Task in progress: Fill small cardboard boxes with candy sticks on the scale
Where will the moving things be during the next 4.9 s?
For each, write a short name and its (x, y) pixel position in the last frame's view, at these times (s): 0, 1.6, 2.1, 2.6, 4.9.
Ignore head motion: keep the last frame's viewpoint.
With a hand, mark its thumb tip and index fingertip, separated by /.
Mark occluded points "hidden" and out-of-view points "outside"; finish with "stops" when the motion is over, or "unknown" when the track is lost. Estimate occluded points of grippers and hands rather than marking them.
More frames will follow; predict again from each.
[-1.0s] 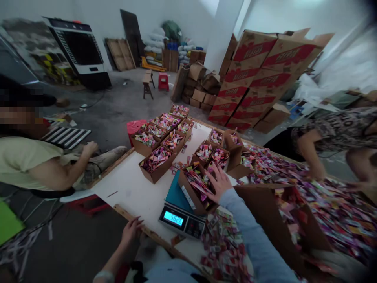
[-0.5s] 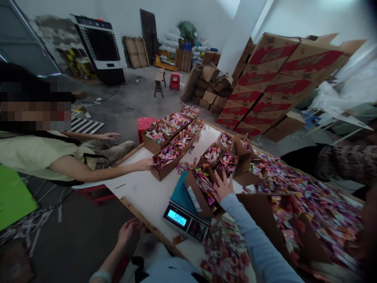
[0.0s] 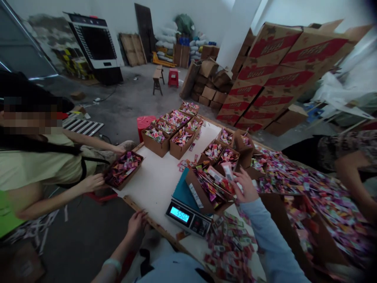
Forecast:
small cardboard box of candy sticks: (209, 187) (167, 175) (141, 152) stops
small cardboard box of candy sticks: (297, 232) (297, 232) (297, 232) (297, 232) (121, 134)
left hand: (144, 212)/(144, 210) (154, 171)/(164, 172) (135, 161)/(141, 162) (144, 189)/(146, 187) (121, 170)/(126, 169)

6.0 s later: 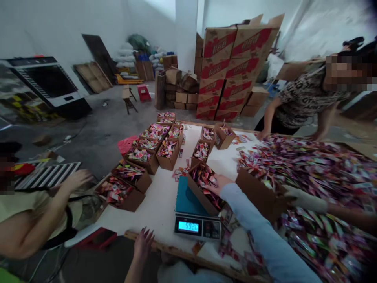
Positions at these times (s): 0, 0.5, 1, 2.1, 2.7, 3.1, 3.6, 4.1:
left hand: (145, 230)/(146, 228) (149, 237)/(149, 235) (151, 229)/(152, 225) (150, 228)/(150, 223) (152, 227)/(153, 224) stops
right hand: (207, 185)/(213, 179) (214, 184)/(214, 184) (240, 179)/(237, 179) (219, 191)/(216, 188) (249, 196)/(247, 196) (246, 203)/(249, 203) (217, 187)/(217, 184) (218, 187)/(214, 183)

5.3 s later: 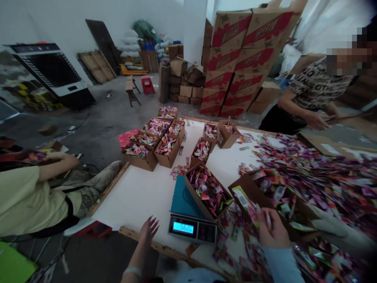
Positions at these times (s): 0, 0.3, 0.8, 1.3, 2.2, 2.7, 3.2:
small cardboard box of candy sticks: (207, 192) (207, 192) (207, 192) (207, 192) (207, 193) (172, 186) (133, 173)
handful of wrapped candy sticks: (247, 204) (244, 201) (216, 197) (228, 187) hidden hidden hidden
left hand: (151, 219)/(152, 215) (152, 219)/(154, 215) (149, 224)/(150, 219) (143, 232)/(145, 229) (150, 212)/(152, 210) (148, 189)/(157, 183) (127, 185)/(134, 184)
right hand: (259, 210)/(259, 214) (256, 208)/(256, 211) (215, 200)/(212, 192) (232, 182)/(239, 189) (227, 199)/(225, 196) unknown

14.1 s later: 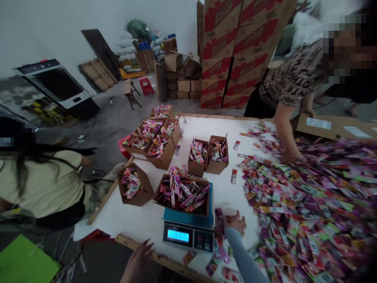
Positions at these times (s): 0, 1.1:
handful of wrapped candy sticks: (221, 220) (220, 181)
left hand: (143, 242)/(147, 240) (148, 215)/(152, 212)
right hand: (224, 216)/(237, 212) (220, 184)/(221, 176)

